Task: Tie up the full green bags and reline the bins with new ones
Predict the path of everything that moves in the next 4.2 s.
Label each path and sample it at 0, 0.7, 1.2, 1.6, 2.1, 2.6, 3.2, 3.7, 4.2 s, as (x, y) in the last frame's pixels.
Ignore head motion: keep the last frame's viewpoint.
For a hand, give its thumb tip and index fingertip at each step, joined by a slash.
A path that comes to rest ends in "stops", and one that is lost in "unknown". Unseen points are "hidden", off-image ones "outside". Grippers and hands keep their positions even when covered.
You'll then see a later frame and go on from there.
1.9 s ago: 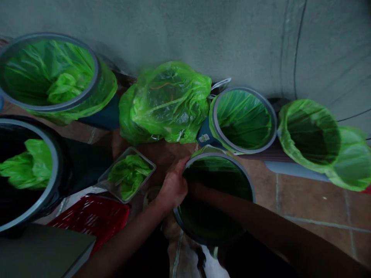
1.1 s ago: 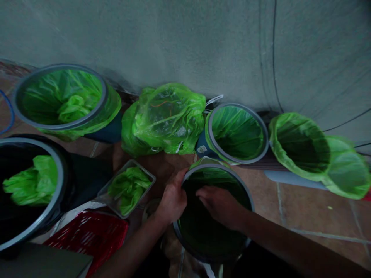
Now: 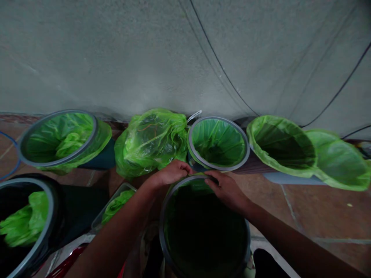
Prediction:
dark bin with grey rim and green liner: (205, 228) (206, 228) (205, 229) (205, 231) (205, 231) (204, 231) (196, 228) (195, 230) (199, 223)
left hand: (186, 177)/(192, 178) (197, 184)/(190, 184) (199, 187)/(189, 184) (198, 186)/(189, 185) (191, 191)/(188, 188) (187, 194)/(188, 185) (188, 182)/(193, 174) (190, 188)/(191, 183) (198, 179)/(195, 173)
right hand: (206, 179)/(202, 174) (205, 182)/(204, 184) (207, 188)/(210, 187) (208, 191)/(205, 185) (206, 192)/(206, 185) (204, 191)/(209, 187) (205, 188)/(210, 187) (205, 190)/(210, 188) (213, 185)/(214, 183)

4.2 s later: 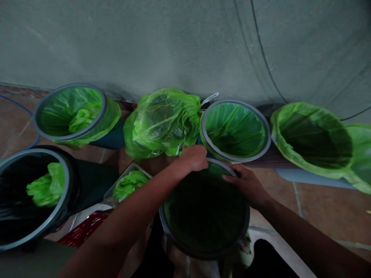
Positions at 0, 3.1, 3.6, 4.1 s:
dark bin with grey rim and green liner: (205, 208) (208, 201) stops
left hand: (207, 167)/(205, 161) (175, 189)/(176, 167) (174, 189)/(176, 167) (176, 184)/(169, 165)

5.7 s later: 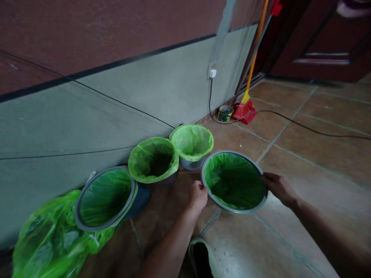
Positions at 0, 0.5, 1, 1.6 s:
dark bin with grey rim and green liner: (234, 183) (234, 175) stops
left hand: (208, 188)/(207, 186) (212, 175)/(210, 175) (199, 166)/(202, 169) (196, 152)/(198, 152)
right hand: (260, 179)/(257, 181) (257, 168)/(254, 169) (262, 170)/(261, 173) (249, 190)/(245, 191)

